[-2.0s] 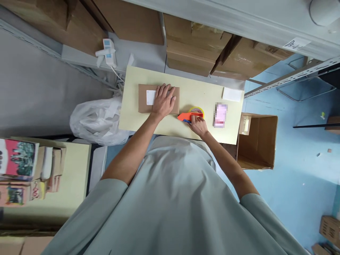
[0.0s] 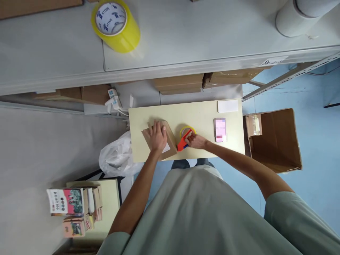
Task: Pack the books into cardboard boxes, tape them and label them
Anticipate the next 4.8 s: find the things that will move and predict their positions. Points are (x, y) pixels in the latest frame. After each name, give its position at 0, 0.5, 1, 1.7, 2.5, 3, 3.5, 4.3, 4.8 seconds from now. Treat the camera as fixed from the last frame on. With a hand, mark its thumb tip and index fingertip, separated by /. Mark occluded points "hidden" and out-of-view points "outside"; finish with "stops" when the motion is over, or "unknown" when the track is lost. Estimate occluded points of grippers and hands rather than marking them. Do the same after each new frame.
small brown cardboard box: (159, 140) (165, 140) (166, 141) (161, 140) (160, 138) (160, 137) (160, 137) (161, 138) (152, 160)
orange and blue tape dispenser: (185, 139) (182, 149) (195, 118) (187, 140) (197, 130) (192, 127) (194, 128) (190, 125) (190, 73)
left hand: (164, 128)/(161, 122) (176, 135)/(179, 127) (177, 136)/(180, 128) (173, 141)/(176, 132) (175, 142)/(179, 137) (176, 142)/(180, 137) (176, 142)/(180, 138) (179, 143)/(183, 138) (173, 118)/(171, 99)
right hand: (188, 142)/(185, 139) (185, 151)/(183, 151) (193, 124)/(195, 118) (189, 142)/(186, 138) (195, 136)/(196, 130) (192, 134)/(192, 128) (193, 135)/(194, 127) (184, 130)/(189, 126) (176, 85)/(190, 75)

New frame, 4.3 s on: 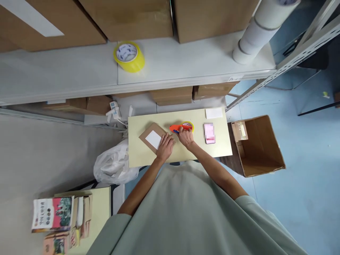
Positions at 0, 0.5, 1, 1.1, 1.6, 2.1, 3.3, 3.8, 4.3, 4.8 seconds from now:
small brown cardboard box: (156, 140) (149, 148) (149, 148) (149, 148) (162, 144) (184, 139) (185, 140) (185, 140) (185, 141) (182, 137)
orange and blue tape dispenser: (182, 128) (179, 85) (173, 62) stops
left hand: (172, 144)/(176, 140) (165, 115)/(164, 101) (148, 110)/(146, 97) (147, 115)/(145, 105) (159, 130)/(155, 127) (167, 134)/(168, 134) (170, 137)/(170, 142) (172, 139)/(172, 141) (173, 139)/(174, 143) (170, 144)/(171, 144)
right hand: (177, 133)/(181, 130) (168, 92)/(178, 86) (165, 67)/(172, 54) (167, 81)/(174, 67) (177, 147)/(176, 151) (201, 140)/(200, 140) (202, 136)/(200, 138) (200, 136)/(200, 141) (204, 135)/(200, 140) (200, 140)/(200, 141)

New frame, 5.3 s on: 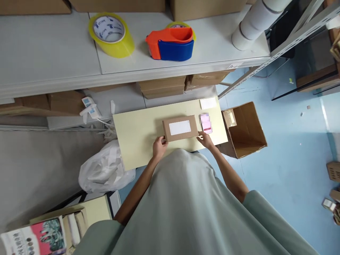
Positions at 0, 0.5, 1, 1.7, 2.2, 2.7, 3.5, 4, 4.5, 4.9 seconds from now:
white shipping label: (208, 103) (208, 103) (208, 103) (208, 102) (209, 101) (210, 101) (223, 99) (224, 103) (234, 109) (228, 111)
left hand: (166, 142)/(166, 138) (176, 121)/(173, 118) (199, 109)/(197, 103) (200, 110)/(198, 103) (202, 104)/(201, 102) (207, 100)/(205, 103) (210, 107)/(212, 101) (210, 108)/(213, 101) (216, 111)/(213, 107) (219, 121)/(216, 125)
right hand: (197, 137)/(194, 132) (214, 114)/(212, 113) (214, 104)/(213, 103) (212, 106)/(211, 103) (215, 101)/(213, 104) (208, 107)/(209, 99) (228, 100)/(224, 103) (228, 106)/(226, 110) (241, 111)/(235, 116) (234, 111)/(231, 119)

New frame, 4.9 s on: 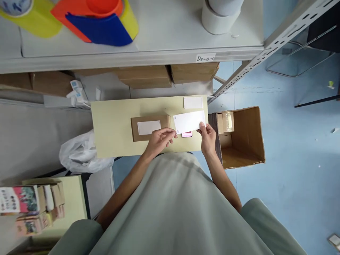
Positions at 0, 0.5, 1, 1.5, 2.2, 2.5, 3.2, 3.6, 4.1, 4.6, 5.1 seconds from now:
white shipping label: (190, 122) (168, 127) (128, 140) (98, 154) (125, 139) (122, 138) (88, 153) (91, 150) (112, 145) (135, 142) (138, 142)
white label backing paper: hidden hidden hidden hidden (120, 138) (119, 134) (15, 132) hidden hidden hidden hidden
left hand: (176, 132)/(176, 135) (155, 143)/(156, 146) (116, 156)/(121, 158) (99, 158)/(106, 159) (108, 146)/(112, 146) (103, 139)/(107, 138) (28, 133)/(17, 128) (47, 129)/(51, 122) (102, 151)/(109, 146) (121, 144)/(125, 142) (120, 144)/(125, 144)
right hand: (202, 122)/(201, 130) (182, 124)/(185, 133) (135, 138)/(145, 143) (91, 163)/(93, 161) (134, 141)/(138, 145) (137, 143)/(139, 146) (90, 155)/(98, 157) (91, 154)/(99, 155) (104, 156)/(110, 157) (130, 154)/(135, 149) (156, 142)/(159, 143)

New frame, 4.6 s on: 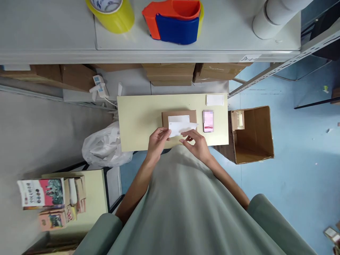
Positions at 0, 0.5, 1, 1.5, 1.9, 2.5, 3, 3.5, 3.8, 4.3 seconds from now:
white shipping label: (182, 129) (180, 131) (180, 131) (182, 133) (180, 127) (179, 122) stops
left hand: (172, 130)/(169, 130) (169, 131)/(167, 133) (170, 132)/(168, 133) (174, 135)/(171, 137) (172, 126)/(169, 128) (169, 122)/(170, 124) stops
right hand: (181, 139)/(180, 136) (196, 131)/(195, 132) (196, 131)/(195, 133) (195, 133)/(195, 136) (190, 126)/(192, 130) (190, 120)/(190, 123) (190, 120)/(190, 122) (190, 120)/(190, 122) (188, 124)/(190, 127) (182, 117)/(184, 121)

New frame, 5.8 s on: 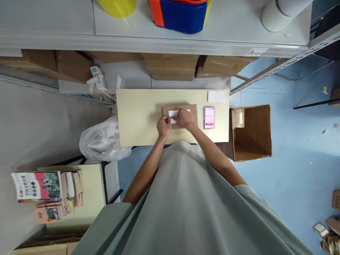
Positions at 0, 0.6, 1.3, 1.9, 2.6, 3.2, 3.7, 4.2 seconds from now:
small brown cardboard box: (179, 116) (179, 116) (180, 116) (180, 117) (189, 142) (212, 161) (258, 152) (271, 138)
white shipping label: (178, 116) (176, 117) (179, 116) (179, 117) (188, 133) (212, 152) (259, 145) hidden
left hand: (169, 117)/(170, 119) (169, 118)/(169, 120) (173, 122)/(167, 121) (172, 123)/(164, 121) (175, 152)/(174, 146) (199, 164)/(195, 158) (252, 159)/(247, 149) (270, 141)/(270, 135)
right hand: (172, 117)/(177, 120) (168, 112)/(176, 115) (186, 123)/(189, 129) (190, 114)/(192, 117) (200, 147)/(203, 138) (225, 165)/(223, 159) (267, 160)/(259, 156) (268, 151)/(261, 150)

